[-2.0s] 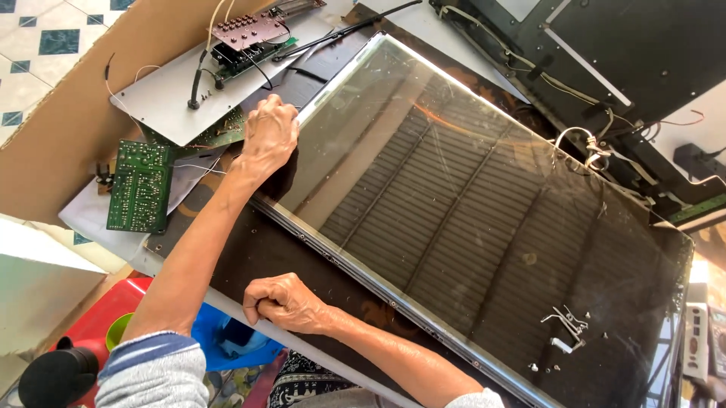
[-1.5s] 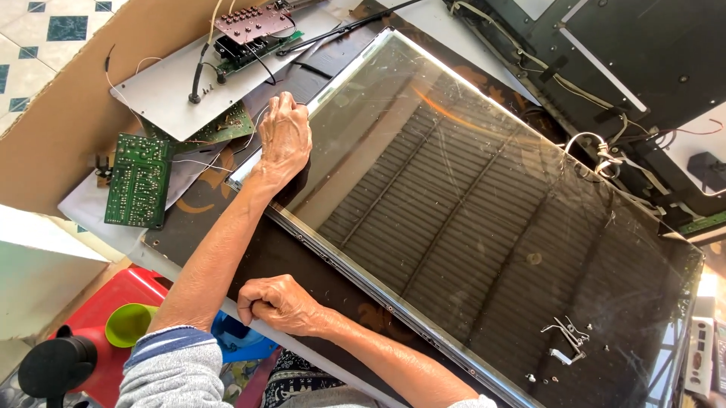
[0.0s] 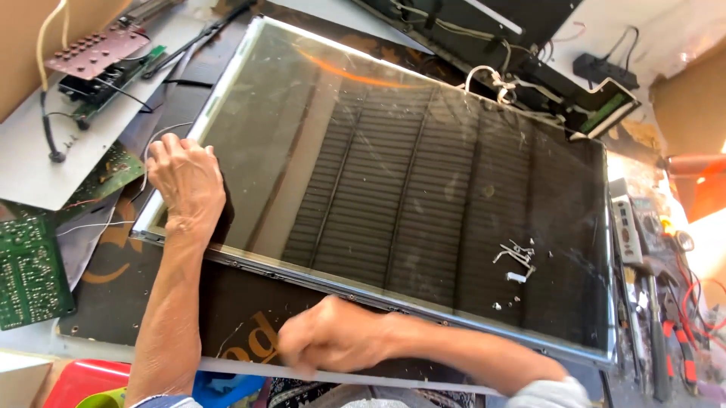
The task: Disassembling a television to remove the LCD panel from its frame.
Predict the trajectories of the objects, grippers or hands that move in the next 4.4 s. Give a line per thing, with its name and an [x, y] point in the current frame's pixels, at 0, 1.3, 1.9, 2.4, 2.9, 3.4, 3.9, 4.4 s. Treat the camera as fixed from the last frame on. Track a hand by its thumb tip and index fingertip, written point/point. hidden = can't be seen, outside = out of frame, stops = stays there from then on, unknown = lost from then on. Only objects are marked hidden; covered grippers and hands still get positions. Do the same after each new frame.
large glossy LCD panel: [391, 181] [378, 173] [379, 173] [381, 167] [375, 171] [376, 172] [376, 174] [370, 173]
left hand: [209, 149]/[189, 149] [192, 153]/[183, 155] [191, 155]/[181, 154] [199, 148]/[183, 148] [203, 152]/[187, 149] [205, 154]/[189, 151] [201, 154]/[187, 147] [196, 151]/[188, 146]
right hand: [317, 339]/[304, 362] [310, 39]/[304, 40] [310, 34]/[309, 36] [312, 25]/[308, 29] [311, 29]/[297, 31] [311, 31]/[298, 29] [304, 30]/[303, 27] [304, 29]/[301, 31]

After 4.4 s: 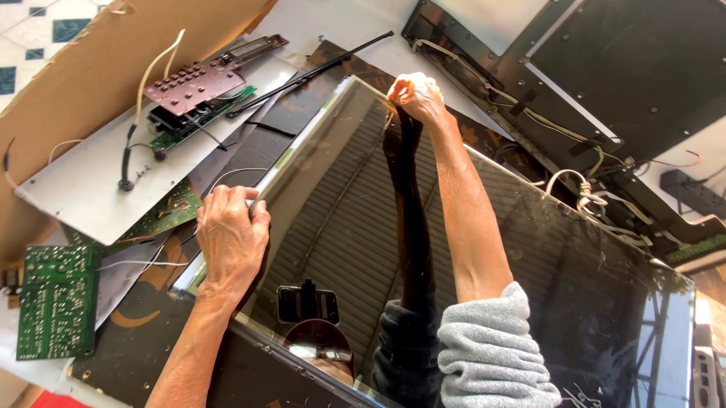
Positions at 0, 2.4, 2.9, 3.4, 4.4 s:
large glossy LCD panel: [433, 270] [478, 269] [470, 268] [472, 293] [468, 290]
right hand: [392, 97]/[389, 98] outside outside outside outside

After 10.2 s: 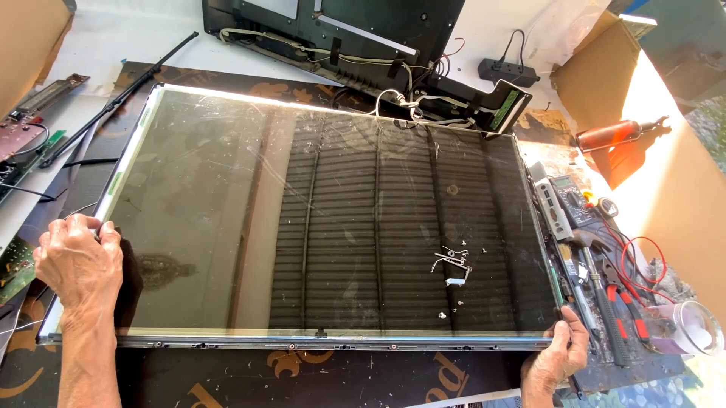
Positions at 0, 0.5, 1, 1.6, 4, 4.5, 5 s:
right hand: [561, 326]/[564, 311] [561, 326]/[564, 312] [561, 326]/[565, 312] [561, 325]/[564, 311] [332, 397]/[310, 402] unknown

